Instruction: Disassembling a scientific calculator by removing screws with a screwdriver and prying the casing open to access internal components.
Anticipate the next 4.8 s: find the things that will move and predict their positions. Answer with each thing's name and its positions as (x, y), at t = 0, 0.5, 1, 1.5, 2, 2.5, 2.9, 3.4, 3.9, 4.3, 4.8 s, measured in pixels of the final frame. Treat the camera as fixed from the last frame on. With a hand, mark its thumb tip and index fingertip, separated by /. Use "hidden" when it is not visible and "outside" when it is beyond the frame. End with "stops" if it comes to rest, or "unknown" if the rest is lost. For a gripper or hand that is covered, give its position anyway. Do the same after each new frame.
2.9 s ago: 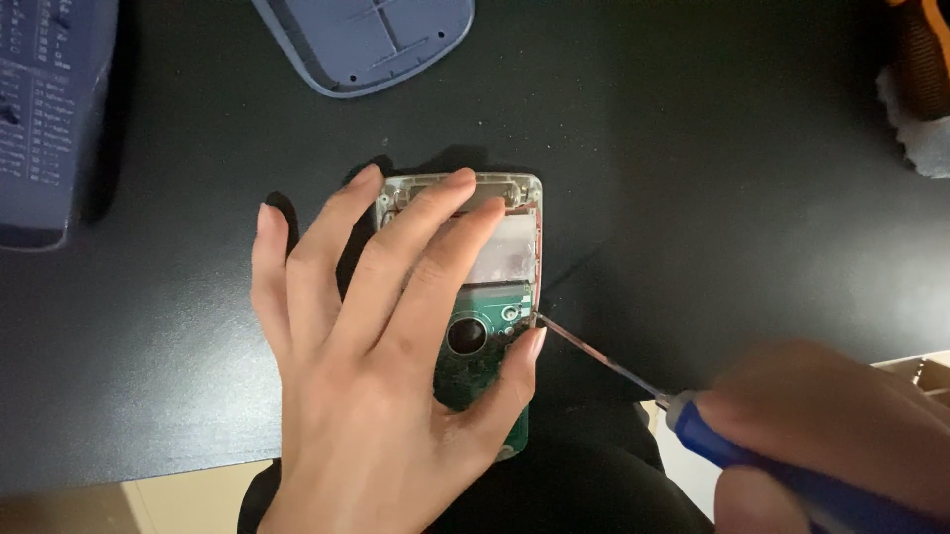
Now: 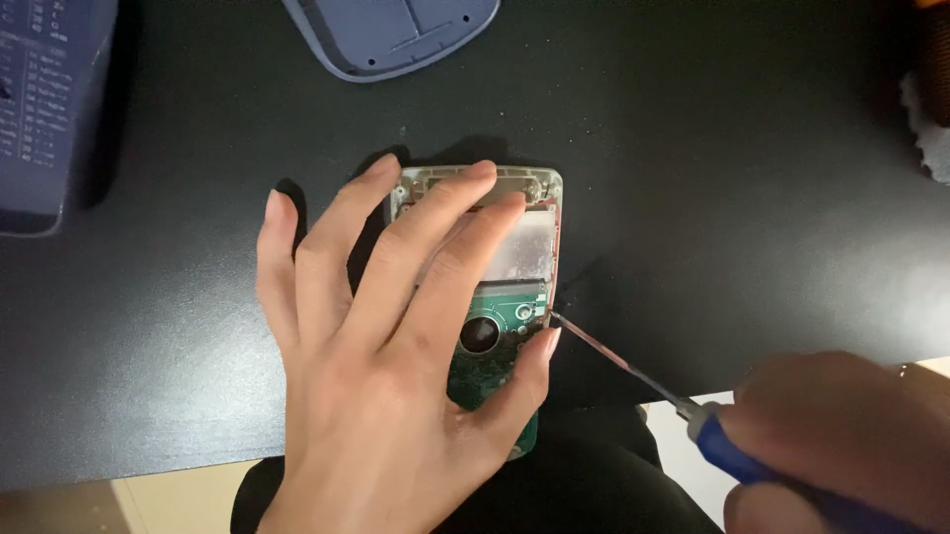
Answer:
blue-handled screwdriver: hidden hidden (741, 491) (722, 443) (739, 410) (761, 462) (752, 475) (768, 389) (794, 379) (788, 391) (766, 395)
opened calculator with green circuit board: (472, 311) (471, 332) (463, 353) (464, 350) (469, 349) (468, 368) (466, 375) (463, 374) (465, 365) stops
left hand: (551, 313)/(515, 204) (541, 333)/(507, 220) (533, 354)/(498, 223) (534, 349)/(498, 221) (539, 352)/(500, 217) (545, 369)/(510, 242) (542, 371)/(504, 248) (541, 368)/(501, 241) (540, 360)/(500, 234) stops

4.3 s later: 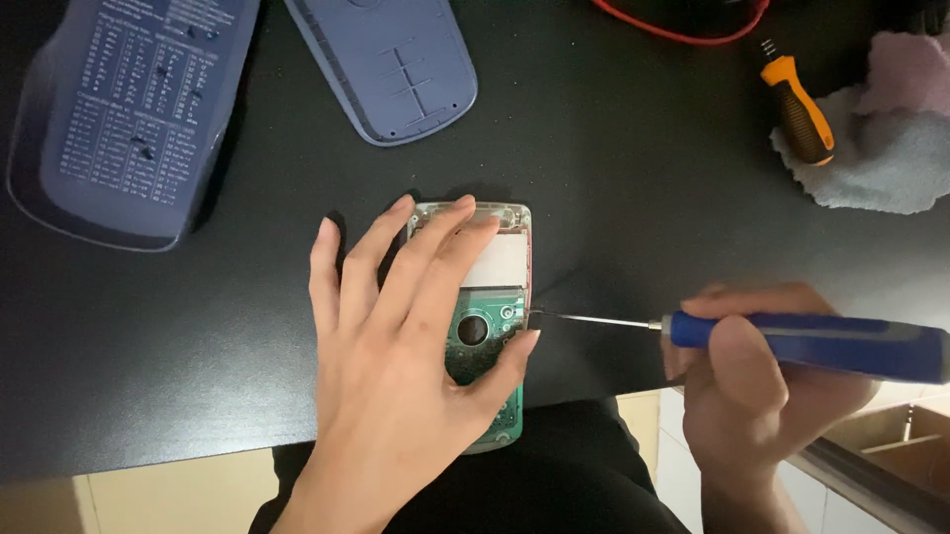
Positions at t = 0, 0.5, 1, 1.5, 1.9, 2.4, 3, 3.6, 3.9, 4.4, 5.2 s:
blue-handled screwdriver: (699, 331) (687, 338) (690, 340) (687, 341) (681, 341) (684, 341) (684, 341) (683, 344) (684, 348) (683, 360) (787, 380)
left hand: (527, 325)/(489, 228) (522, 324)/(488, 226) (520, 325)/(486, 226) (520, 323)/(486, 226) (519, 323)/(484, 225) (518, 324)/(485, 229) (520, 322)/(486, 228) (521, 324)/(488, 230) (520, 324)/(488, 231) (521, 324)/(488, 228) (497, 356)/(485, 243)
right hand: (724, 319)/(699, 317) (706, 318)/(692, 317) (706, 322)/(694, 321) (701, 321)/(696, 319) (695, 314)/(690, 318) (697, 320)/(693, 318) (698, 318)/(695, 317) (697, 324)/(694, 326) (696, 328)/(695, 328) (695, 345)/(696, 333) (701, 330)/(742, 348)

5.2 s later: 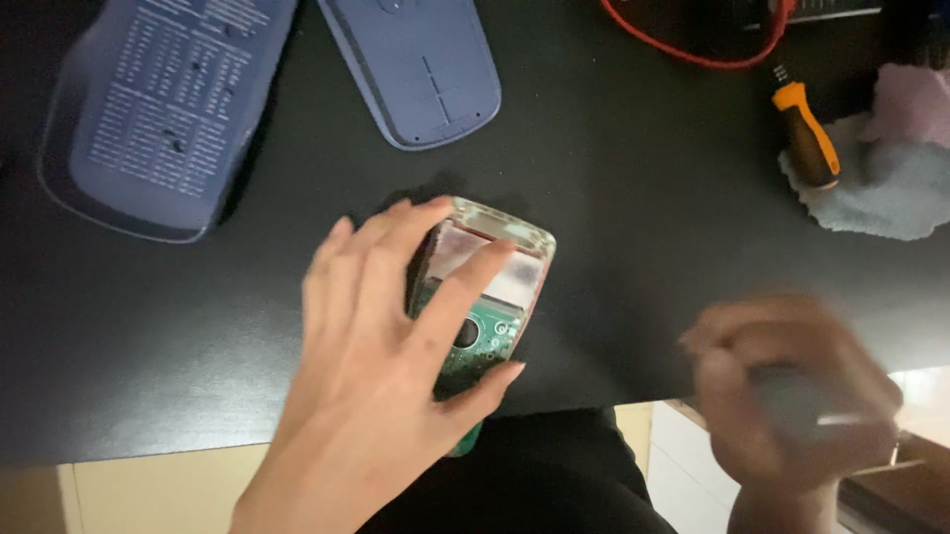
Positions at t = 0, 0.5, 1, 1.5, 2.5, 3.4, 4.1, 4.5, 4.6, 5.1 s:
blue-handled screwdriver: (787, 398) (578, 401) (568, 395) (563, 391) (741, 272) (659, 307) (684, 314) (645, 374) (648, 364) (650, 399)
opened calculator with green circuit board: (466, 323) (454, 330) (456, 327) (455, 328) (468, 365) (470, 348) (469, 337) (479, 334) (479, 339) (458, 348)
left hand: (505, 362)/(501, 251) (484, 373)/(466, 266) (481, 374)/(465, 264) (480, 369)/(466, 261) (483, 442)/(455, 325) (479, 356)/(482, 283) (414, 307)/(459, 232) (414, 306)/(463, 240) (413, 305)/(464, 240) (424, 317)/(451, 254)
right hand: (704, 345)/(744, 364) (534, 381)/(535, 355) (534, 389)/(528, 353) (523, 390)/(529, 354) (767, 297)/(743, 259) (685, 334)/(658, 294) (723, 356)/(693, 302) (683, 395)/(661, 355) (680, 386)/(655, 349) (703, 418)/(660, 384)

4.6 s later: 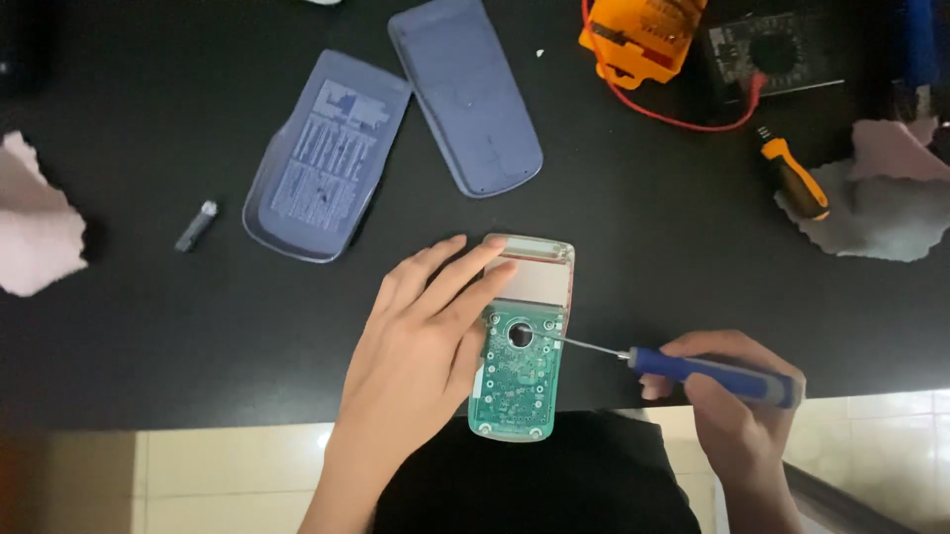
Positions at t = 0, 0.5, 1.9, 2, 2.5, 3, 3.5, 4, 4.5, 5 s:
blue-handled screwdriver: (661, 365) (660, 387) (634, 477) (626, 471) (608, 441) (650, 430) (629, 441) (603, 436) (608, 437) (614, 443)
opened calculator with green circuit board: (521, 340) (502, 345) (502, 346) (501, 346) (499, 346) (507, 341) stops
left hand: (472, 314)/(509, 265) (480, 319)/(500, 274) (504, 338)/(500, 288) (504, 338)/(501, 288) (500, 337)/(495, 282) (502, 327)/(495, 274) (503, 327)/(495, 276) (502, 329)/(495, 277) (504, 331)/(495, 279) (505, 323)/(498, 279)
right hand: (686, 379)/(667, 355) (701, 396)/(669, 377) (630, 516)/(690, 508) (626, 496)/(648, 482) (620, 460)/(579, 405) (698, 453)/(670, 422) (649, 457)/(634, 440) (634, 507)/(672, 418) (687, 515)/(680, 505) outside/(678, 475)

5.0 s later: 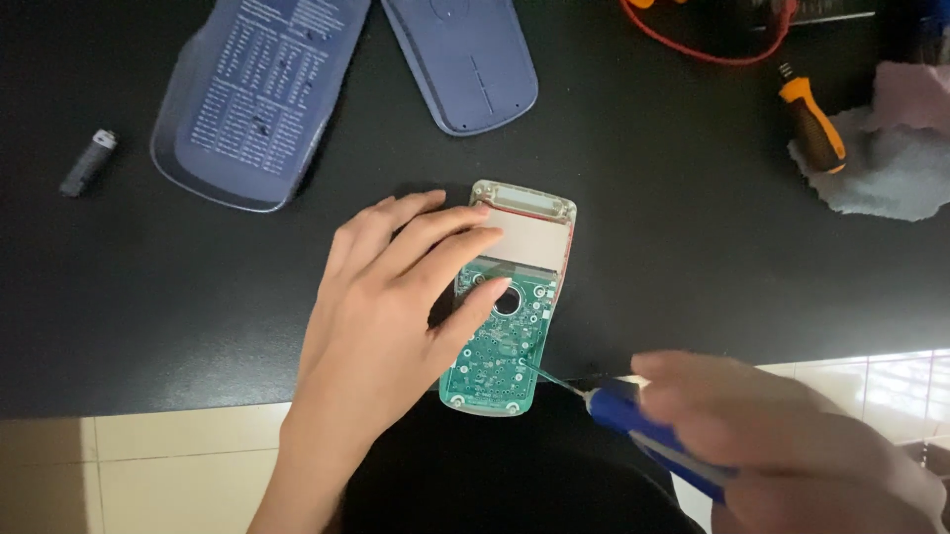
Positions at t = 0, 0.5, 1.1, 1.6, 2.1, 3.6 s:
blue-handled screwdriver: (626, 417) (633, 433) (775, 282) (664, 107) (661, 108) (656, 81)
opened calculator with green circuit board: (506, 301) (506, 297) (507, 293) (517, 288) (535, 262) (495, 207)
left hand: (501, 283)/(494, 231) (501, 283)/(492, 230) (491, 259)/(488, 169) (482, 243)/(472, 182) (496, 219)/(473, 153) outside
right hand: outside/(705, 456) (752, 510)/(715, 458) (831, 217)/(833, 166) (607, 36)/outside (615, 29)/outside outside

